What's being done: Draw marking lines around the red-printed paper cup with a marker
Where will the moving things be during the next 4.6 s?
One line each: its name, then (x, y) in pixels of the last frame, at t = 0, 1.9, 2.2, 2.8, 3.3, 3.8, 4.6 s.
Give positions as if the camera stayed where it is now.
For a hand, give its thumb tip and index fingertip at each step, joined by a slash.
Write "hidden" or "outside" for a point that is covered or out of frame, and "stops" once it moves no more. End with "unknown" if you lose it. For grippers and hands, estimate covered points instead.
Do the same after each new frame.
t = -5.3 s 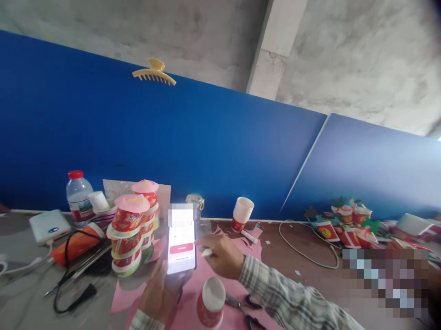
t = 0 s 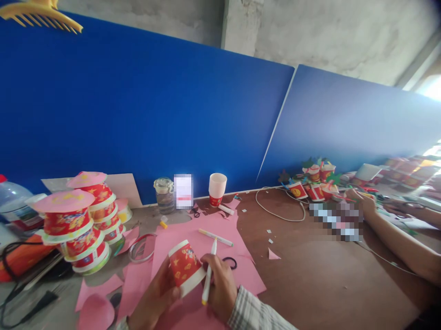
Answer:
white marker with yellow end: (209, 272) (206, 290) (208, 292) (213, 298) (219, 303) (209, 303) (208, 302)
left hand: (181, 291)/(179, 252) (176, 293)/(179, 262) (171, 280)/(176, 260) (174, 282)/(179, 262) (180, 282)/(180, 261) (185, 286)/(181, 263) (187, 285)/(183, 260)
right hand: (205, 274)/(200, 266) (197, 285)/(190, 283) unknown

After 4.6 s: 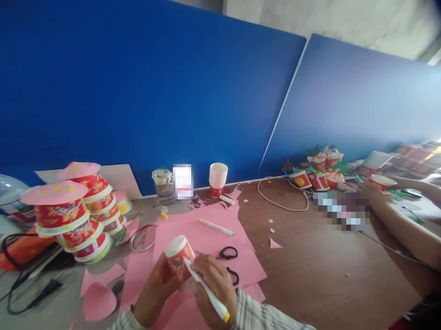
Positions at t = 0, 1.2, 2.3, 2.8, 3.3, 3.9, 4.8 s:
white marker with yellow end: (207, 291) (209, 289) (209, 286) (207, 292) (211, 282) (207, 290) (211, 280)

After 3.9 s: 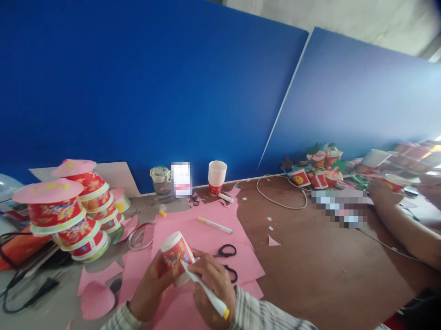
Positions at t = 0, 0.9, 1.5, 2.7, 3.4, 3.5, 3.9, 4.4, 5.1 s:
white marker with yellow end: (205, 289) (209, 279) (208, 284) (206, 286) (211, 276) (211, 276) (206, 288) stops
right hand: (195, 280)/(187, 273) (199, 272)/(192, 263) (198, 275)/(192, 266) (198, 278)/(189, 271) (200, 267)/(193, 260) (199, 268)/(193, 261) (196, 281)/(188, 275) stops

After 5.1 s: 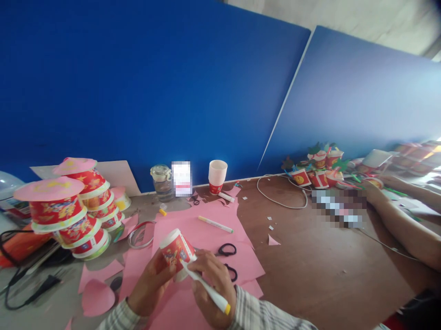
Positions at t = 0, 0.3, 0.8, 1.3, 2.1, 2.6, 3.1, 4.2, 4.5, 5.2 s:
white marker with yellow end: (205, 286) (205, 287) (204, 286) (212, 278) (210, 278) (210, 274) (211, 271) (211, 271) (211, 273) (213, 275)
left hand: (178, 265)/(178, 245) (179, 265)/(178, 246) (180, 267)/(179, 246) (174, 262)/(175, 237) (186, 277)/(177, 240) (187, 278)/(176, 240) (189, 278)/(178, 242) (190, 279)/(179, 243) stops
right hand: (196, 277)/(188, 272) (195, 277)/(187, 274) (194, 278)/(186, 273) (199, 267)/(194, 258) (198, 269)/(193, 260) (200, 264)/(194, 257) (201, 265)/(195, 257) (201, 262)/(196, 255) (201, 265)/(195, 257) (200, 266)/(196, 258)

